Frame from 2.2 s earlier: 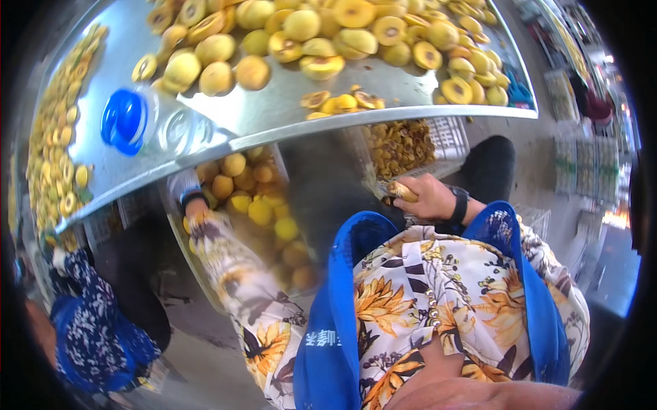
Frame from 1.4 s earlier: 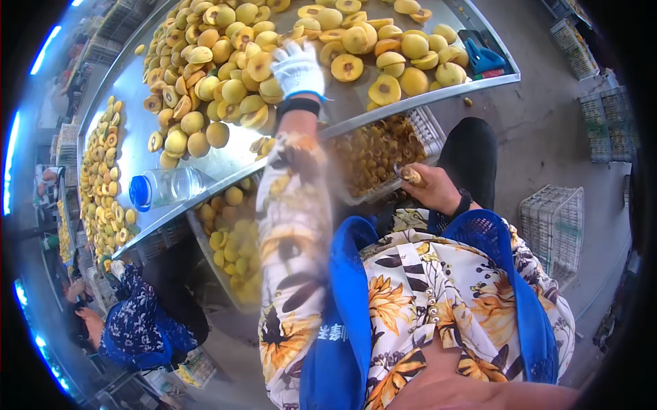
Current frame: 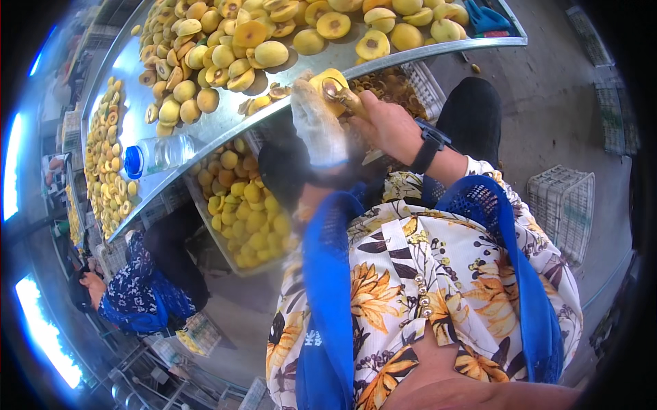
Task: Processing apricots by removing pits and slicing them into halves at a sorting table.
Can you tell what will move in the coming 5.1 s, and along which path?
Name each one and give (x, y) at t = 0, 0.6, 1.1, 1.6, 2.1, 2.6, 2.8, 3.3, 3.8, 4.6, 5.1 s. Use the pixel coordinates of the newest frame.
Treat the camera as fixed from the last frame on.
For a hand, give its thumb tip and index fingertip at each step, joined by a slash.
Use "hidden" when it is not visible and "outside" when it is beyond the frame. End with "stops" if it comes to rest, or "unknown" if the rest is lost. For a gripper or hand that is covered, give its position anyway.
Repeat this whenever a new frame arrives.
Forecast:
wooden-handled pitting knife: (350, 101) (350, 116) (339, 126) (331, 131) (333, 132) (382, 135) (378, 143) (375, 153) (396, 128) (399, 113) (350, 104)
yellow apricot half: (330, 90) (336, 102) (331, 105) (328, 109) (294, 128) (213, 208) hidden hidden hidden hidden hidden
pale yellow apricot half: (308, 42) (308, 42) (308, 42) (308, 42) (308, 42) (308, 42) (308, 42) (308, 42) (308, 42) (308, 75) (308, 97)
left hand: (297, 84)/(312, 71) (318, 74)/(328, 74) (306, 78)/(327, 84) (308, 83)/(326, 89) (263, 120)/(285, 112) (197, 207)/(204, 202) (194, 164)/(189, 170) (205, 154)/(207, 158) (211, 175)/(210, 178) (321, 44)/(311, 31) (263, 88)/(303, 76)
right hand: (355, 118)/(366, 105) (352, 134)/(357, 123) (341, 149)/(341, 145) (331, 157)/(332, 153) (342, 153)/(333, 150) (378, 146)/(380, 142) (376, 157)/(378, 153) (373, 167)/(377, 163) (395, 144)/(400, 140) (396, 133)/(393, 124) (353, 121)/(362, 106)

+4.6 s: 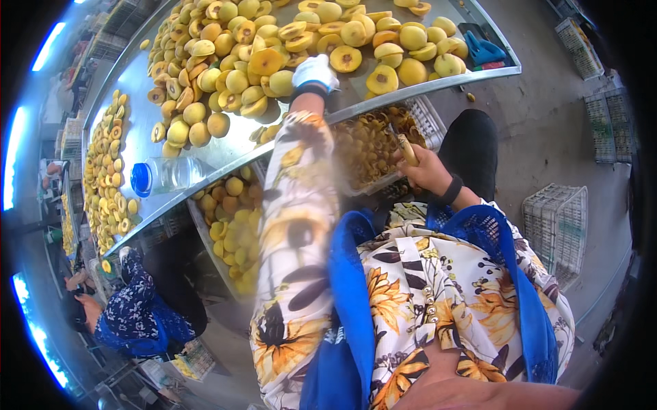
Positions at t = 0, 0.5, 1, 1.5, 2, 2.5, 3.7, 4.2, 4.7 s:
wooden-handled pitting knife: (404, 147) (362, 138) (362, 149) (351, 158) (351, 161) (355, 158) (350, 178) (344, 186) (356, 173)
pale yellow apricot half: (319, 108) (321, 129) (339, 139) (336, 140) (346, 140) (333, 138) (200, 217) hidden hidden
left hand: (332, 76)/(324, 62) (281, 118)/(318, 108) (309, 124)/(343, 119) (315, 128)/(326, 121) (331, 118)/(342, 124) (308, 121)/(332, 121) (198, 208)/(190, 219) (211, 209)/(206, 211) (209, 220)/(205, 225)
right hand: (401, 165)/(399, 157) (365, 155)/(372, 141) (367, 164)/(375, 154) (353, 174)/(356, 172) (353, 183)/(354, 182) (353, 183)/(349, 179) (347, 197)/(355, 187) (341, 204)/(348, 195) (351, 190)/(352, 181)

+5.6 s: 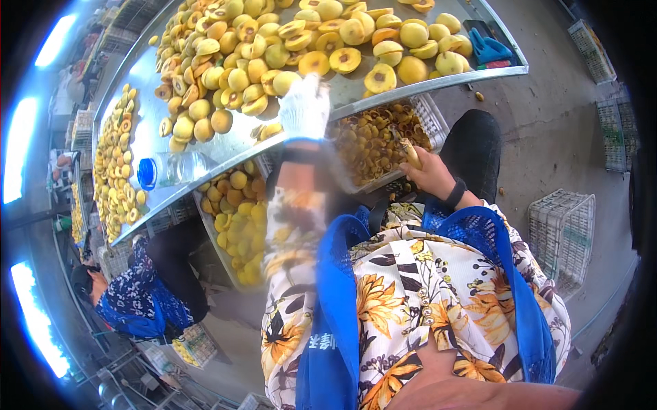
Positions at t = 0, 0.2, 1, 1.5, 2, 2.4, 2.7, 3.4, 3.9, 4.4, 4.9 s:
wooden-handled pitting knife: (409, 152) (407, 153) (341, 129) (334, 147) (322, 162) (328, 167) (307, 185) (338, 181) (356, 171) (355, 101) (368, 56)
orange-yellow apricot half: (314, 64) (313, 64) (320, 121) (321, 130) (317, 151) (210, 219) (213, 221) hidden hidden hidden hidden
left hand: (324, 84)/(316, 78) (311, 63)/(303, 47) (296, 102)/(309, 98) (300, 113)/(305, 111) (274, 144)/(297, 139) (190, 220)/(195, 214) (216, 217)/(205, 219) (205, 237)/(203, 241) (267, 278)/(274, 274) (266, 267)/(269, 265) (265, 266)/(268, 264)
right hand: (403, 163)/(410, 158) (401, 164)/(408, 157) (344, 143)/(357, 132) (336, 159)/(351, 150) (332, 156)/(322, 181) (328, 175)/(332, 188) (304, 198)/(315, 205) (333, 199)/(338, 191) (351, 186)/(358, 174) (350, 111)/(362, 102) (368, 60)/(371, 46)

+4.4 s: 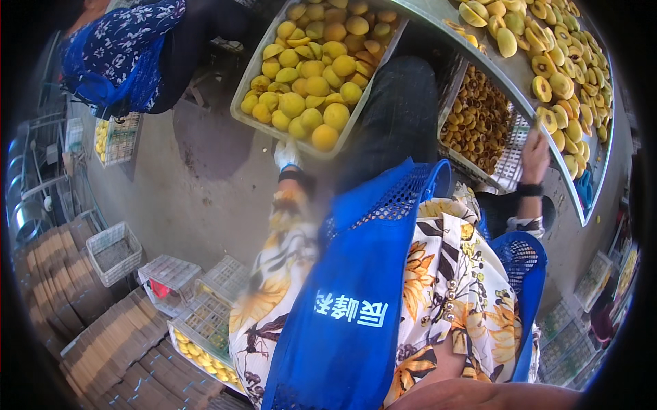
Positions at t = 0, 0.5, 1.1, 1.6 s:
wooden-handled pitting knife: (536, 125) (550, 113) (572, 130) (572, 130)
left hand: (288, 132)/(288, 132) (290, 131)/(289, 131) (319, 144)/(306, 145) (557, 105)/(567, 83)
right hand: (534, 127)/(536, 130) (551, 116)/(556, 113) (589, 147)/(599, 145) (606, 206)/(606, 218)

